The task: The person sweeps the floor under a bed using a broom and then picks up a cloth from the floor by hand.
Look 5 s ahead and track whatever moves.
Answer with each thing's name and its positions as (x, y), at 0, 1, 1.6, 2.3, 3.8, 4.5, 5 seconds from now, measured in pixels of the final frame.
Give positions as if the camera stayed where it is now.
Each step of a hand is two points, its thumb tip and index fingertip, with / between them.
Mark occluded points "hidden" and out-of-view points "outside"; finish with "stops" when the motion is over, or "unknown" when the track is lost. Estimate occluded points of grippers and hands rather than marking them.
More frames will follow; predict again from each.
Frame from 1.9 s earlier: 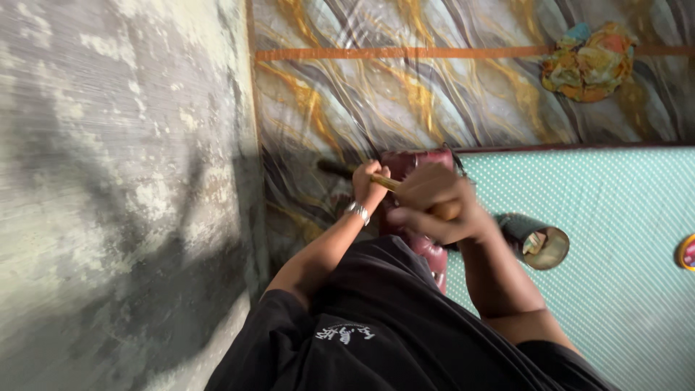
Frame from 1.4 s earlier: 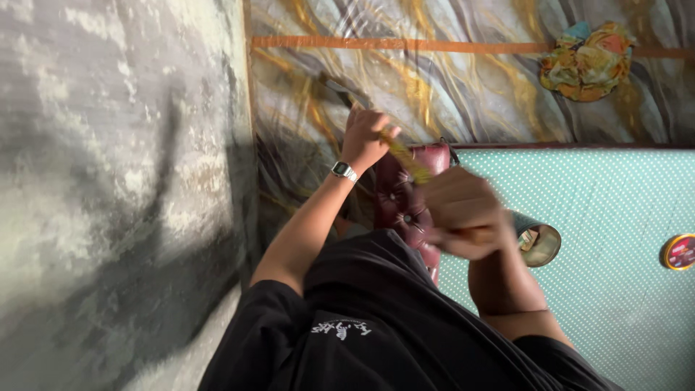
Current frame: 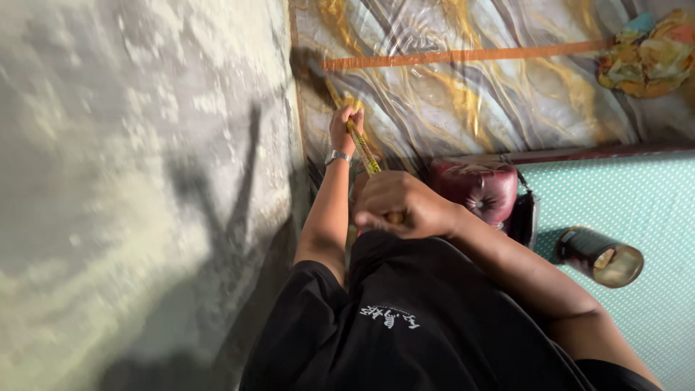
broom with yellow patterned handle: (355, 136) (469, 93) (512, 88) (542, 83) outside outside outside
left hand: (364, 107)/(354, 118) (462, 100)/(449, 99) (495, 99)/(481, 97) (517, 102)/(500, 99) outside outside outside
right hand: (360, 222)/(373, 221) (525, 168)/(539, 181) (559, 98)/(573, 128) (596, 81)/(623, 115) outside unknown

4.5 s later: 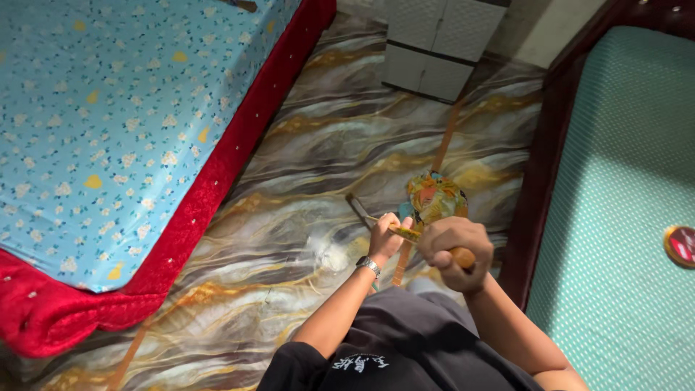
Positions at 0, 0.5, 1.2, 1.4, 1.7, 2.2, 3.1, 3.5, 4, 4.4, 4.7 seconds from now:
broom with yellow patterned handle: (400, 230) (371, 105) outside outside outside outside outside outside outside outside outside
left hand: (408, 219)/(395, 228) (379, 123)/(367, 137) outside/(368, 6) outside outside outside (292, 23)/(292, 26) (282, 2)/(281, 8) outside outside outside
right hand: (436, 256)/(437, 259) (388, 65)/(396, 71) outside outside outside outside outside outside outside outside outside

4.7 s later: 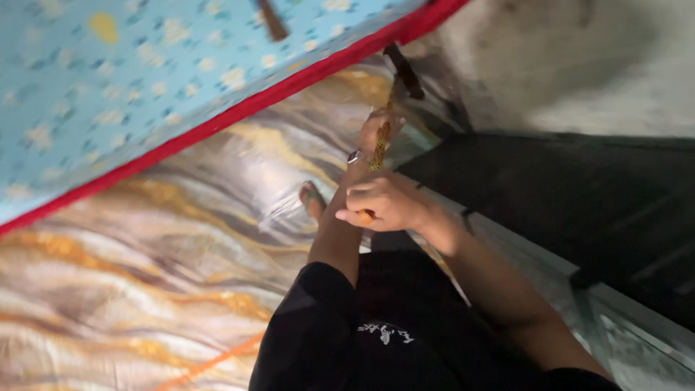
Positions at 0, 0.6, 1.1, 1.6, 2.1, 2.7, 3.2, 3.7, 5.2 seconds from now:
broom with yellow patterned handle: (383, 136) (240, 235) (441, 201) (426, 128) (263, 222) (408, 245) (373, 252) (434, 254) (474, 230)
left hand: (398, 124)/(395, 122) (258, 205)/(245, 212) (446, 180)/(431, 176) (427, 101)/(428, 107) (275, 193)/(266, 200) (409, 210)/(405, 193) (365, 215)/(362, 206) (431, 224)/(418, 205) (480, 198)/(469, 194)
right hand: (340, 218)/(373, 211) (274, 301)/(284, 292) (493, 326)/(515, 312) (397, 197)/(430, 194) (279, 296)/(296, 287) outside/(498, 388) (422, 386)/(446, 357) outside/(581, 374) (472, 325)/(501, 323)

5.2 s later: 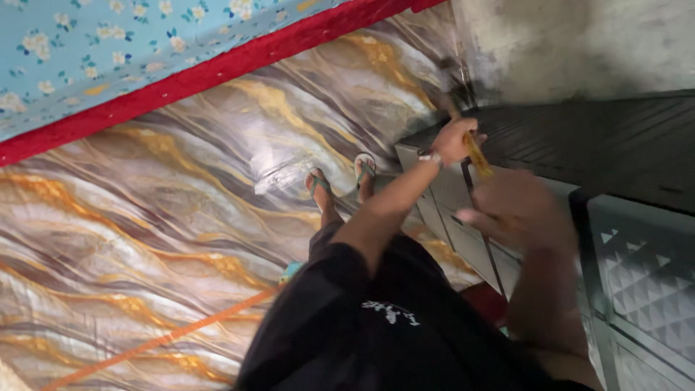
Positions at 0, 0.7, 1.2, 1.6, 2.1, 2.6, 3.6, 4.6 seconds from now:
broom with yellow patterned handle: (471, 147) (407, 153) (316, 168) (409, 153) (257, 204) (371, 174) (326, 189) (376, 140)
left hand: (479, 134)/(468, 130) (417, 144)/(405, 143) (326, 162)/(317, 159) (427, 137)/(420, 134) (283, 191)/(273, 192) (395, 155)/(390, 145) (363, 165)/(355, 150) (394, 137)/(384, 119)
right hand: (462, 213)/(491, 210) (408, 220)/(448, 216) (400, 186)/(405, 197) (387, 237)/(423, 223) (291, 274)/(316, 258) (341, 285)/(373, 264) (286, 312)/(297, 306) (412, 230)/(435, 228)

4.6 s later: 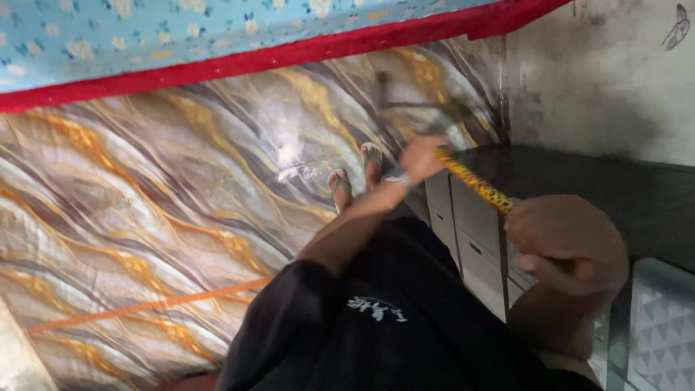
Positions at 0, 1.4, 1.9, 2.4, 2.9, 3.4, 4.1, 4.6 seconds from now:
broom with yellow patterned handle: (450, 163) (416, 116) (320, 123) (468, 129) (549, 119) (437, 110) (529, 102) (497, 112)
left hand: (448, 160)/(443, 141) (427, 120)/(422, 114) (326, 121)/(314, 122) (442, 132)/(443, 118) (542, 128)/(529, 121) (421, 125)/(408, 122) (519, 111)/(504, 109) (468, 112)/(464, 112)
right hand: (519, 261)/(538, 263) (394, 193)/(431, 173) (395, 168)/(407, 171) (651, 196)/(636, 211) (543, 155)/(585, 163) (523, 158)/(549, 161) (533, 135)/(577, 141) (615, 170)/(632, 184)

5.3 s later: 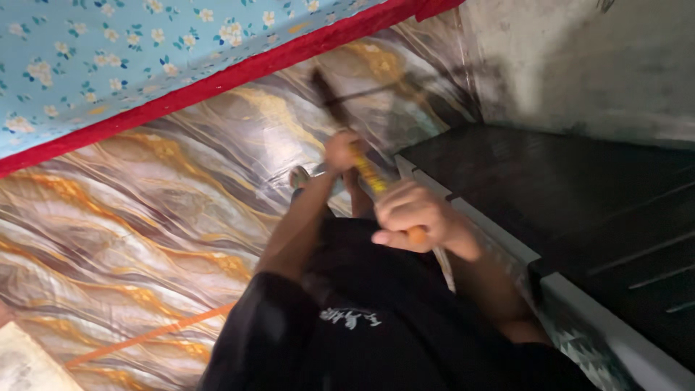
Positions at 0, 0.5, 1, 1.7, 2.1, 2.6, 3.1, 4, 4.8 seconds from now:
broom with yellow patterned handle: (359, 159) (377, 183) (252, 229) (313, 246) (241, 268) (385, 235) (401, 217) (378, 234) (300, 270)
left hand: (364, 150)/(360, 137) (399, 159)/(388, 154) (278, 195)/(273, 194) (359, 204)/(347, 203) (266, 228)/(262, 229) (407, 191)/(395, 199) (419, 189)/(406, 192) (406, 198)/(398, 197) (341, 233)/(338, 221)
right hand: (375, 242)/(410, 234) (390, 317)/(418, 330) (227, 337)/(260, 318) (255, 382)/(288, 381) (233, 379)/(263, 363) outside/(454, 390) (377, 321)/(415, 316) (328, 355)/(364, 351) outside

